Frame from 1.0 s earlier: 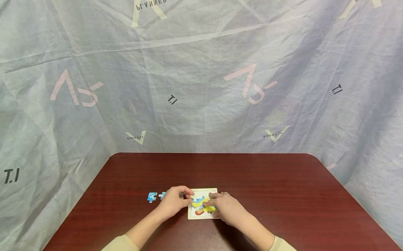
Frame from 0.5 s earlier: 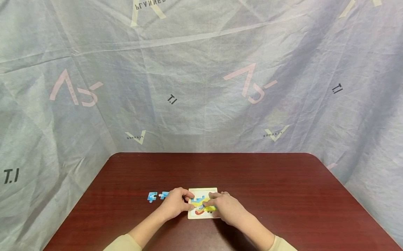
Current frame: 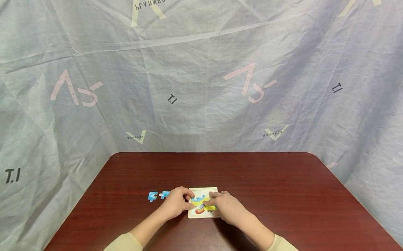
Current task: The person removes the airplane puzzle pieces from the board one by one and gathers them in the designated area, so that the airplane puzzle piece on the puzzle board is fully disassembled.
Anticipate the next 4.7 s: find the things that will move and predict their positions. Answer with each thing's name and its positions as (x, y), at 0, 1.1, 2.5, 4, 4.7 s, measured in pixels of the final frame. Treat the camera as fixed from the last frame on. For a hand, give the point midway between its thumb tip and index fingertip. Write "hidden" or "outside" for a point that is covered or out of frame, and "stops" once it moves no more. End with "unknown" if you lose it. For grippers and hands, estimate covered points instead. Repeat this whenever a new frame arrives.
blue and yellow puzzle piece (airplane wing edge): (196, 203) (196, 201) (183, 203) (162, 203) (151, 206)
left hand: (197, 203) (196, 199) (182, 200) (160, 200) (150, 203)

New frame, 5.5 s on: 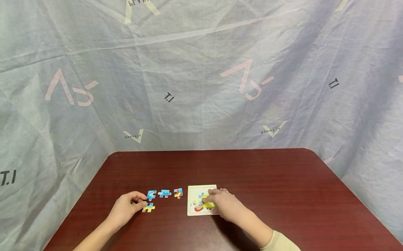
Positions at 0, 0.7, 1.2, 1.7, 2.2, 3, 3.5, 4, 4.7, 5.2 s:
left hand: (149, 202) (151, 200) (155, 200) (163, 199) (171, 197) (185, 198) (189, 198) (194, 199) (202, 199) (204, 199)

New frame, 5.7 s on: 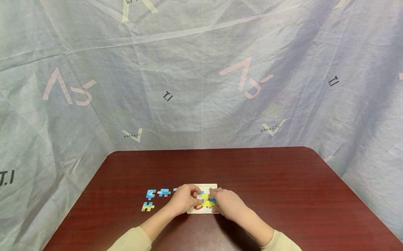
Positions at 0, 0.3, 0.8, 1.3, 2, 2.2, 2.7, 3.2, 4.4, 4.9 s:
yellow and blue puzzle piece (airplane body): (204, 198) (204, 198) (203, 197) (203, 196) (203, 196) (204, 196) (201, 194) (193, 196) (175, 202) (169, 203)
left hand: (204, 199) (204, 199) (204, 199) (204, 198) (204, 196) (203, 196) (201, 194) (193, 194) (175, 199) (169, 200)

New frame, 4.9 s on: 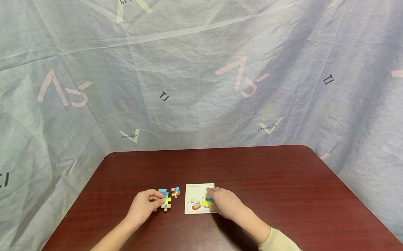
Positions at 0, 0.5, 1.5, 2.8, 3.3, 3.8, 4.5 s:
left hand: (167, 200) (162, 201) (159, 201) (175, 198) (186, 197) (194, 196) (206, 196)

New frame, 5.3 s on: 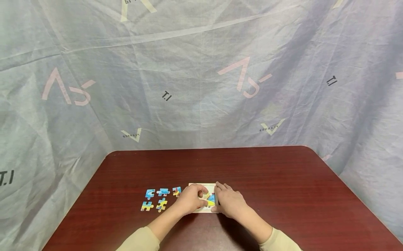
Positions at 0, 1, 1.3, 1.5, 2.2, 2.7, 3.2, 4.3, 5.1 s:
blue, yellow and red puzzle piece (airplane rear): (211, 198) (210, 197) (211, 197) (211, 197) (210, 195) (203, 194) (197, 195) (180, 199) (175, 202)
left hand: (210, 199) (210, 198) (210, 196) (210, 195) (209, 193) (203, 191) (197, 192) (180, 197) (175, 200)

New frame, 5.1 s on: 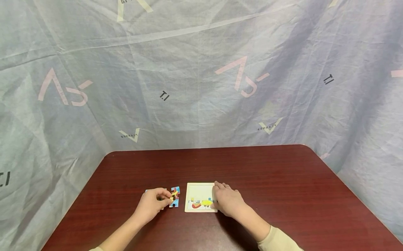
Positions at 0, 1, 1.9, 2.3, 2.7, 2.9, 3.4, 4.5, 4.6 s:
left hand: (174, 200) (175, 199) (185, 200) (190, 201) (193, 202) stops
right hand: (215, 199) (211, 204) stops

